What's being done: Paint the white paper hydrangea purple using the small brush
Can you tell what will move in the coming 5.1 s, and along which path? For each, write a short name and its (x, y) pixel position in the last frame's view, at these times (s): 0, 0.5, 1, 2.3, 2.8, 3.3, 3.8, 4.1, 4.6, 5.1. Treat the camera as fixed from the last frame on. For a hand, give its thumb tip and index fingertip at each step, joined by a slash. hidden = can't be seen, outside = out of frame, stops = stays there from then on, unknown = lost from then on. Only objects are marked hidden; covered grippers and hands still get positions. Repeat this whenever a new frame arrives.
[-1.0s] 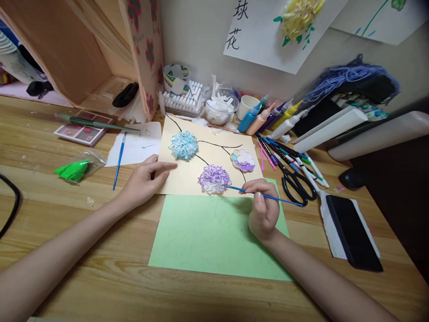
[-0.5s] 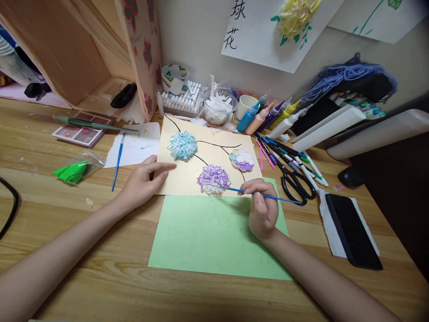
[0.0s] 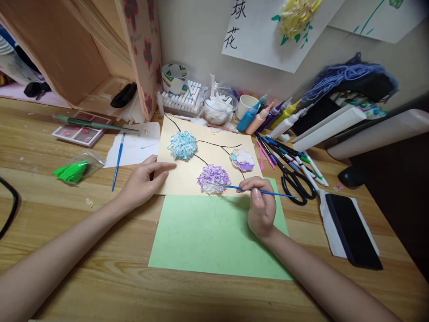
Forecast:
small blue paintbrush: (259, 191) (255, 182) (266, 180) (286, 168) (290, 169) (267, 208) (260, 205) (259, 204) (258, 200) (260, 199)
right hand: (254, 188)/(244, 190) (255, 178)/(250, 182) (268, 176)/(262, 180) (287, 165)/(274, 169) (293, 166)/(279, 170) (261, 205)/(247, 207) (253, 202)/(239, 205) (253, 202)/(239, 204) (254, 199)/(239, 201) (256, 197)/(241, 201)

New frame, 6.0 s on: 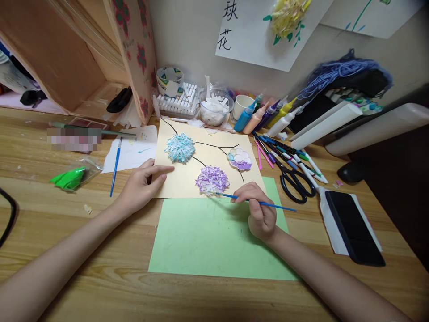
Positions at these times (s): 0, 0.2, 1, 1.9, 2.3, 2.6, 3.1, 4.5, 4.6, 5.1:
small blue paintbrush: (255, 201) (257, 203) (263, 208) (285, 169) (287, 169) (283, 168) (281, 167) (257, 188) (256, 189) (261, 188)
right hand: (251, 199)/(236, 205) (251, 200)/(237, 206) (258, 206)/(243, 209) (289, 166)/(277, 171) (288, 166)/(275, 171) (285, 165)/(273, 170) (287, 164)/(275, 169) (257, 184)/(252, 188) (255, 185)/(250, 189) (260, 185)/(254, 190)

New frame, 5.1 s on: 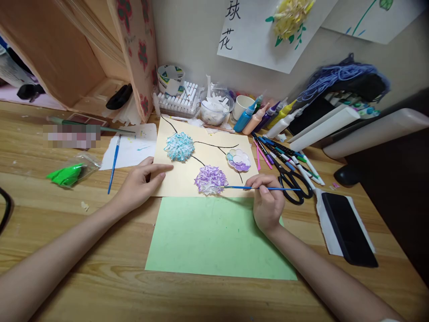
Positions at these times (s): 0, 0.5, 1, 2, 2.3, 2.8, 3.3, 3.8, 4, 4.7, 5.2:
small blue paintbrush: (260, 188) (256, 189) (257, 190) (288, 170) (285, 170) (284, 168) (285, 169) (255, 182) (255, 182) (258, 183) (262, 185)
right hand: (259, 185)/(253, 190) (257, 186)/(250, 191) (258, 187)/(250, 191) (299, 167)/(286, 172) (290, 168)/(277, 174) (291, 164)/(277, 169) (290, 164)/(282, 165) (258, 178)/(257, 180) (257, 178)/(256, 180) (260, 180)/(258, 181) (262, 182)/(259, 185)

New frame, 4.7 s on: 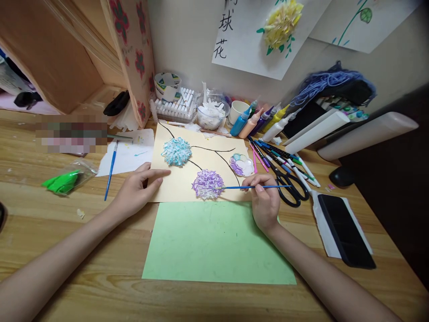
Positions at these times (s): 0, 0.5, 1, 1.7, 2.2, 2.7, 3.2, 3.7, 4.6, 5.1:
small blue paintbrush: (255, 187) (259, 189) (277, 171) (275, 168) (259, 209) (258, 210) (256, 205) (279, 175) (271, 172) (268, 171)
right hand: (256, 184)/(254, 185) (258, 186)/(255, 189) (286, 170)/(280, 174) (287, 164)/(280, 170) (258, 208)/(245, 210) (254, 207)/(242, 209) (254, 204)/(242, 207) (284, 173)/(271, 178) (276, 168)/(266, 173) (275, 166)/(269, 172)

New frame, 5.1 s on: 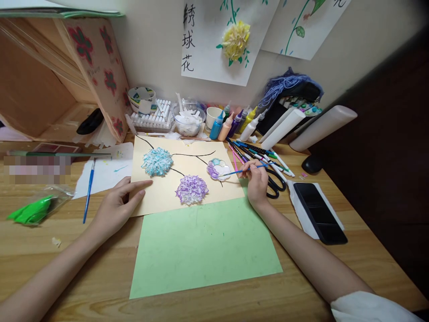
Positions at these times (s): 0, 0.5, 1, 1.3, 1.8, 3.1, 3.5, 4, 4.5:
small blue paintbrush: (245, 170) (247, 169) (242, 195) (237, 202) (237, 210) (238, 210) (249, 188) (246, 165) (240, 167)
left hand: (146, 189)/(152, 181) (146, 189)/(152, 181) (144, 189)/(151, 181) (144, 190)/(152, 181) (144, 190)/(152, 181) (144, 190)/(151, 181) (141, 187)/(148, 179) (137, 183)/(142, 175) (138, 184)/(143, 175)
right hand: (250, 164)/(246, 171) (255, 164)/(249, 170) (243, 191)/(237, 196) (236, 200)/(228, 204) (231, 208)/(224, 211) (233, 209)/(224, 212) (251, 183)/(243, 184) (247, 162)/(244, 165) (241, 164)/(238, 167)

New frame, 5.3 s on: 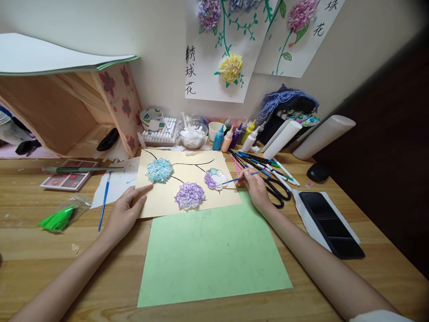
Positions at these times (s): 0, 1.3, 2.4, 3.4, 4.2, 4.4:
small blue paintbrush: (241, 177) (231, 213) (250, 186) (240, 185) (233, 216) (234, 213)
right hand: (244, 170)/(240, 179) (229, 211)/(221, 216) (254, 181)/(244, 187) (242, 178)/(235, 186) (231, 213)/(223, 218) (232, 212)/(224, 216)

